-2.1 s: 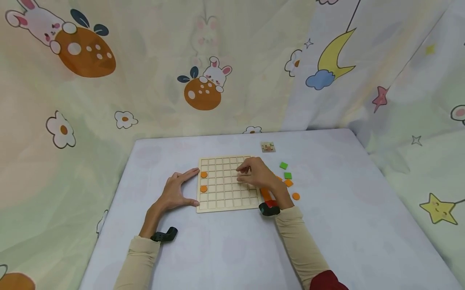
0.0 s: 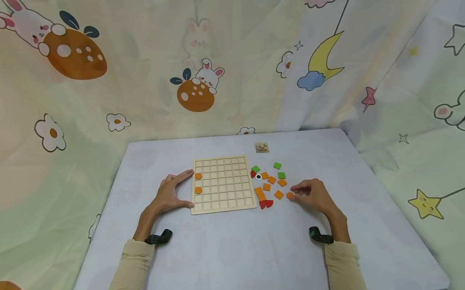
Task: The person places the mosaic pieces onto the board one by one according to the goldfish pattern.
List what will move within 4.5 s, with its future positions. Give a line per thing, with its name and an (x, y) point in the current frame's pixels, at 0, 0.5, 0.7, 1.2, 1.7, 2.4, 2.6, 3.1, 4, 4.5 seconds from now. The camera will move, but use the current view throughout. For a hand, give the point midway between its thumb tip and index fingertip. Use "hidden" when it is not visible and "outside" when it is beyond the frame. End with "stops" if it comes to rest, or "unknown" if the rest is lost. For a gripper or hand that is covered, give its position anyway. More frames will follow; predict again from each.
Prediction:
orange round mosaic piece: (290, 196) (290, 196) (290, 195) (290, 195) (290, 195) (288, 194) (286, 193) (282, 193) (269, 191) (264, 192)
right hand: (293, 195) (293, 198) (293, 198) (293, 198) (292, 198) (290, 197) (288, 196) (284, 195) (270, 194) (265, 194)

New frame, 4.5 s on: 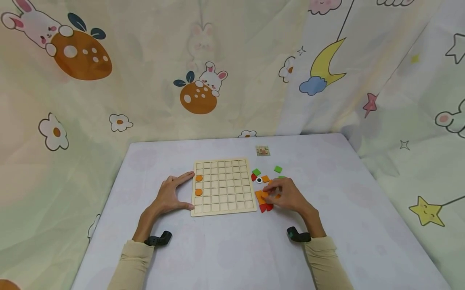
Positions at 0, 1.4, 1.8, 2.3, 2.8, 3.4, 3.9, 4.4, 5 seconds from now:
orange round mosaic piece: (264, 195) (251, 196) (246, 196) (237, 197) (231, 198) (223, 198) (216, 198) (211, 199) (208, 200)
right hand: (266, 197) (252, 198) (246, 198) (237, 200) (231, 201) (224, 200) (216, 199) (211, 201) (208, 201)

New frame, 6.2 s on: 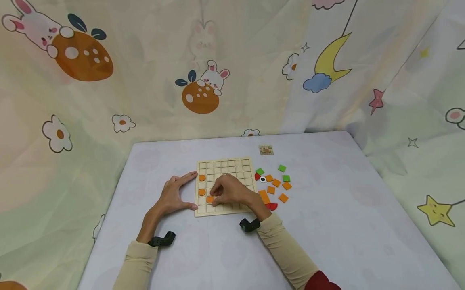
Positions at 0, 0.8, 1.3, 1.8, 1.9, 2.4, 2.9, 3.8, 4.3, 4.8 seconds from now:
right hand: (212, 201) (234, 190) (254, 179) (258, 178) (258, 178) (261, 178) (260, 178) (260, 179) (258, 180) (252, 182)

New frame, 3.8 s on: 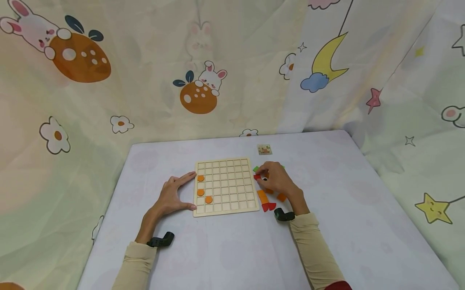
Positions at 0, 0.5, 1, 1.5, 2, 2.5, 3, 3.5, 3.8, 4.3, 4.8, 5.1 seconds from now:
red quarter-circle mosaic piece: (257, 176) (254, 178) (250, 180) (245, 183) (239, 186) (234, 189) (230, 191) (226, 194) (223, 196) (219, 197) stops
right hand: (258, 179) (256, 180) (251, 182) (246, 185) (239, 189) (235, 191) (231, 194) (227, 197) (223, 199) (219, 201) stops

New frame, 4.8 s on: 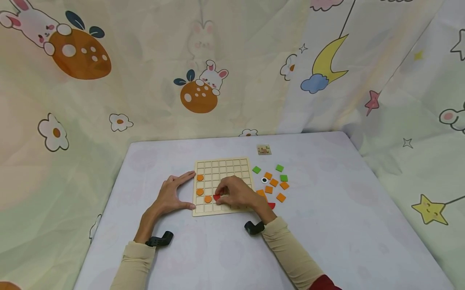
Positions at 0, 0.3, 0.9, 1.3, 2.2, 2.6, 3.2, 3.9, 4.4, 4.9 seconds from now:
right hand: (217, 201) (217, 201) (218, 201) (222, 198) (257, 182) (264, 182) (264, 182) (263, 182) (261, 180) (258, 182)

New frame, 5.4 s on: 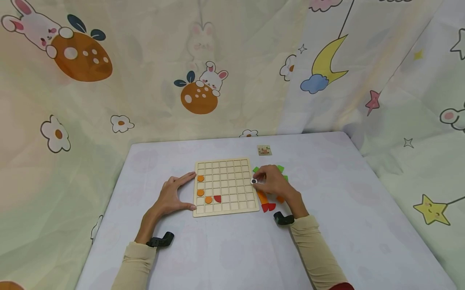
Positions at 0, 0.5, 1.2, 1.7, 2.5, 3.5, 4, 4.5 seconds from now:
black and white eye piece: (254, 181) (249, 182) (241, 186) (236, 185) (229, 187) (220, 190) stops
right hand: (255, 183) (250, 185) (242, 188) (236, 188) (229, 190) (220, 191) stops

